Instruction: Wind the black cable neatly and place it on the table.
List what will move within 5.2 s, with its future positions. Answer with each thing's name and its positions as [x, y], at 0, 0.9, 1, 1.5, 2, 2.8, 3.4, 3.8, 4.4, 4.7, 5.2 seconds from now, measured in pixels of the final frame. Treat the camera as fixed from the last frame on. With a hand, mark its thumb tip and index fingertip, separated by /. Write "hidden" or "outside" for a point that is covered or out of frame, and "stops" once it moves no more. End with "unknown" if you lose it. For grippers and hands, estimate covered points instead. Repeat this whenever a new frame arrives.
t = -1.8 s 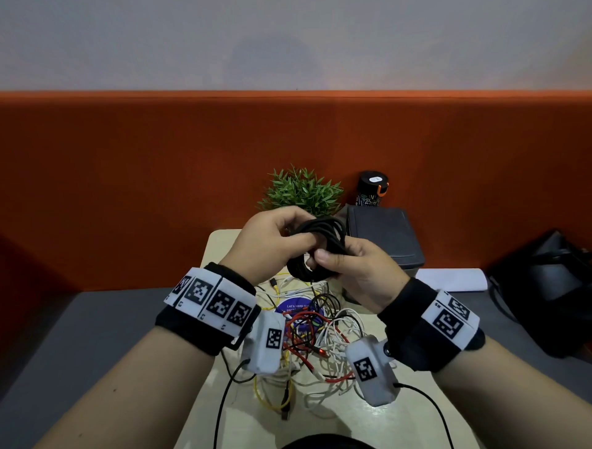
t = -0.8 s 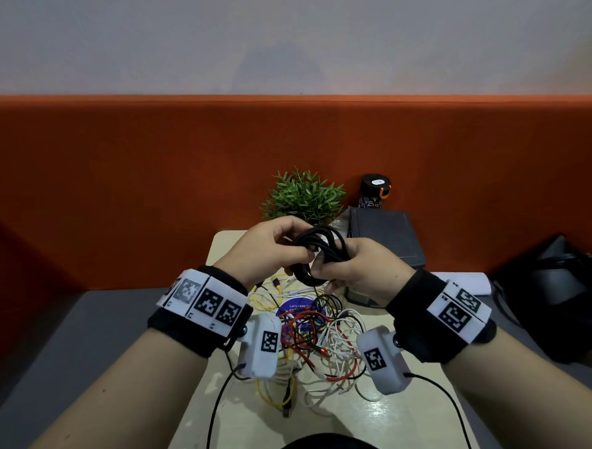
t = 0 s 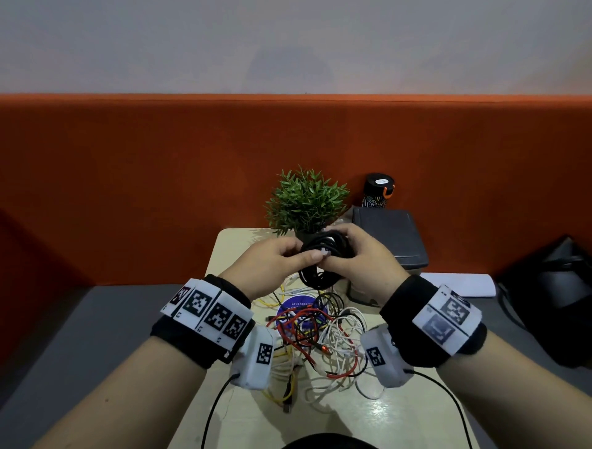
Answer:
thick black cable: [325, 258] [328, 257] [326, 259] [318, 262] [306, 272] [308, 253] [306, 277] [320, 289] [321, 285] [330, 278] [328, 271]
left hand: [320, 249]/[309, 262] [290, 270]/[301, 256] [301, 265]/[307, 257] [320, 266]/[300, 249] [306, 286]/[303, 248] [304, 249]/[303, 235] [300, 261]/[304, 246] [302, 289]/[301, 269] [284, 263]/[296, 265] [304, 271]/[317, 260] [306, 280]/[305, 282]
right hand: [316, 256]/[319, 237] [329, 240]/[329, 240] [325, 241]/[325, 240] [320, 251]/[316, 246] [310, 271]/[303, 251] [305, 267]/[303, 239] [313, 277]/[312, 265] [325, 290]/[324, 280] [327, 278]/[326, 279] [334, 270]/[332, 270] [335, 262]/[331, 263]

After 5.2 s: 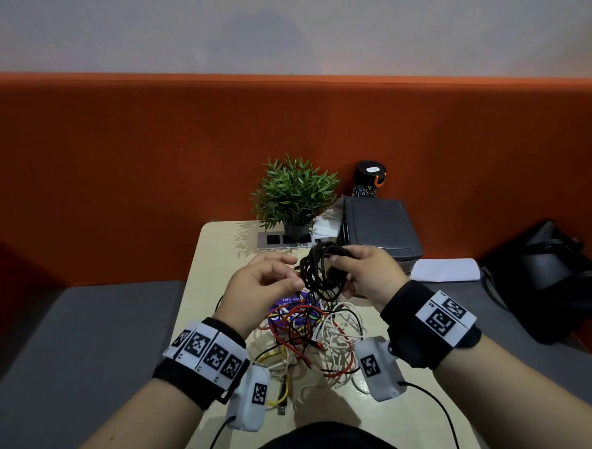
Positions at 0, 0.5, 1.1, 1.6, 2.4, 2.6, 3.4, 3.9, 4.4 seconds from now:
thick black cable: [324, 269] [319, 267] [319, 259] [325, 251] [321, 255] [321, 254] [324, 263] [341, 290] [392, 314]
left hand: [301, 281]/[299, 283] [288, 267]/[296, 258] [292, 264]/[290, 253] [289, 250]/[299, 243] [293, 269]/[303, 249] [297, 269]/[306, 246] [314, 269]/[310, 235] [339, 292]/[334, 271] [320, 370]/[329, 353]
right hand: [329, 259]/[325, 259] [326, 259]/[322, 260] [326, 249]/[322, 249] [331, 240]/[326, 238] [327, 243]/[321, 234] [326, 248]/[322, 236] [326, 262]/[324, 243] [337, 280]/[336, 268] [397, 307]/[398, 309]

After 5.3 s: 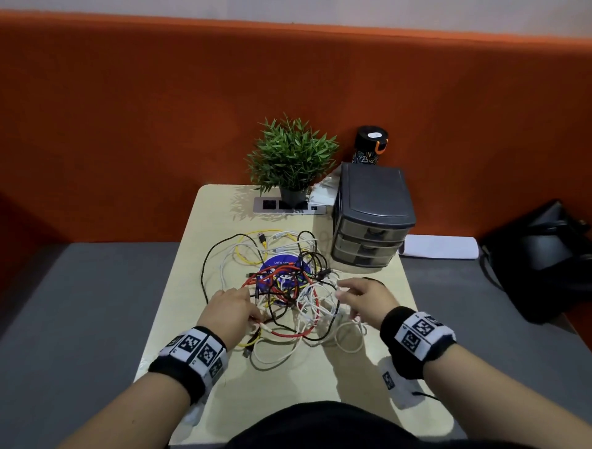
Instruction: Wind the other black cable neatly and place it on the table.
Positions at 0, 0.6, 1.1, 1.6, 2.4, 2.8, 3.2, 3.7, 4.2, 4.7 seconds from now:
thin black cable: [278, 292] [281, 276] [270, 184] [276, 200] [281, 201] [255, 219] [275, 198] [240, 124] [261, 173] [264, 153]
tangle of red, white and yellow cables: [289, 294] [277, 287] [271, 273] stops
left hand: [259, 314]/[266, 311] [233, 293]/[250, 288] [278, 208]/[262, 164] [245, 187]/[261, 185] [265, 139]/[288, 152] [256, 169]/[271, 183] [279, 186]/[292, 215] [221, 84]/[239, 100] [258, 168]/[273, 180] [269, 151]/[302, 154]
right hand: [336, 293]/[335, 285] [328, 261]/[323, 256] [316, 209]/[311, 207] [337, 207]/[332, 215] [304, 216]/[292, 210] [274, 253]/[263, 236] [295, 183]/[293, 174] [290, 239]/[278, 246] [295, 197]/[279, 204] [284, 186]/[273, 195]

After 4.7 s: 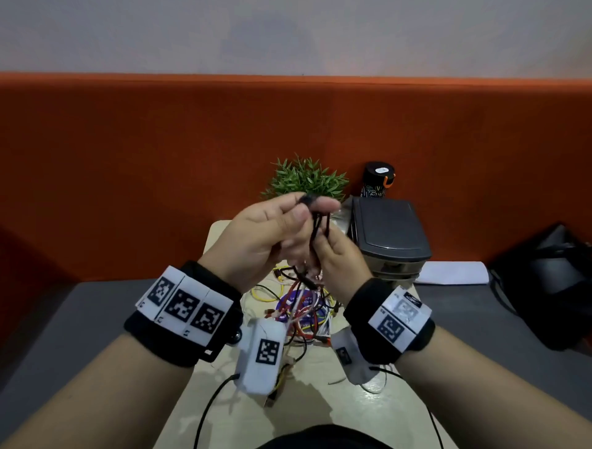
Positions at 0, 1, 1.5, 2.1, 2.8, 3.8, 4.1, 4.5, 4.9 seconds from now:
thin black cable: [314, 215] [288, 229] [230, 159] [267, 180] [304, 214] [301, 231] [301, 218] [269, 207] [293, 232]
tangle of red, white and yellow cables: [300, 310] [287, 310] [293, 304] [307, 346] stops
left hand: [306, 204]/[334, 204] [298, 228]/[282, 231] [238, 149]/[231, 162] [279, 168]/[263, 194] [314, 221]/[301, 238] [307, 208]/[317, 233] [306, 211]/[319, 223] [271, 194]/[285, 182] [300, 231]/[304, 240]
right hand: [310, 229]/[301, 239] [301, 278]/[300, 248] [340, 278]/[330, 279] [327, 218]/[320, 206] [372, 166]/[370, 173] [319, 215]/[327, 221] [334, 198]/[323, 194] [280, 285]/[266, 269] [301, 248]/[315, 260]

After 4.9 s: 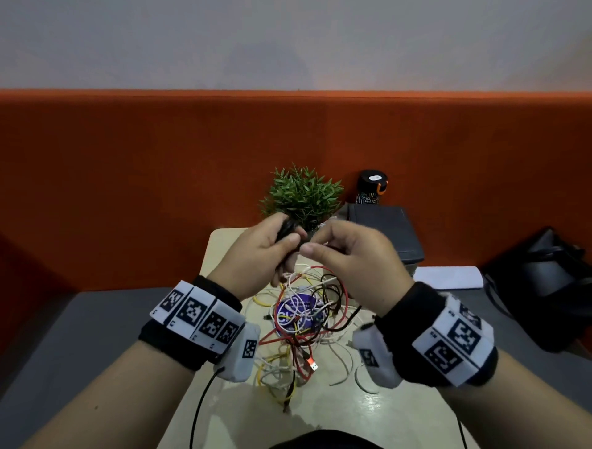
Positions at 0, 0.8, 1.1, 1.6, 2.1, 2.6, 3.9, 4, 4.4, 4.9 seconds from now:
thin black cable: [291, 232] [266, 208] [298, 256] [284, 226] [299, 267] [325, 269] [320, 270] stops
left hand: [297, 232]/[302, 241] [275, 215]/[286, 207] [305, 236]/[297, 259] [284, 203]/[297, 210] [304, 245]/[301, 260] [320, 245]/[324, 269] [321, 252]/[315, 259] [320, 253]/[314, 259] [319, 252]/[309, 262] [315, 255]/[302, 260]
right hand: [299, 247]/[312, 258] [277, 292]/[258, 280] [298, 264]/[307, 263] [308, 267]/[291, 265] [317, 255]/[315, 257] [328, 229]/[315, 228] [329, 275]/[327, 238] [328, 278]/[322, 236] [320, 265]/[327, 247] [330, 265]/[326, 242]

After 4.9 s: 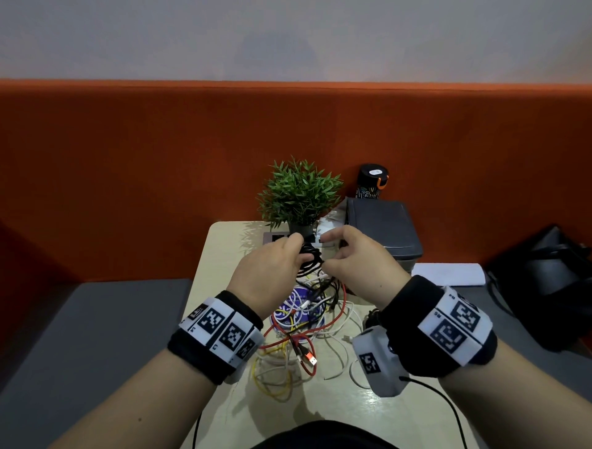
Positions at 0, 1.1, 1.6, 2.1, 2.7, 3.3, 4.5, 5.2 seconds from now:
thin black cable: [311, 262] [313, 245] [318, 251] [316, 256] [312, 252] [283, 274] [358, 321] [425, 365]
left hand: [309, 249]/[296, 254] [304, 225]/[306, 240] [311, 233]/[313, 245] [310, 232]/[301, 248] [304, 223]/[302, 235] [285, 248]/[282, 260] [337, 323]/[346, 303] [285, 351]/[295, 341]
right hand: [323, 259]/[320, 236] [329, 251]/[328, 256] [319, 249]/[314, 248] [316, 256]/[315, 258] [316, 250]/[324, 254] [286, 286]/[283, 283] [360, 314]/[367, 314] [429, 358]/[428, 365]

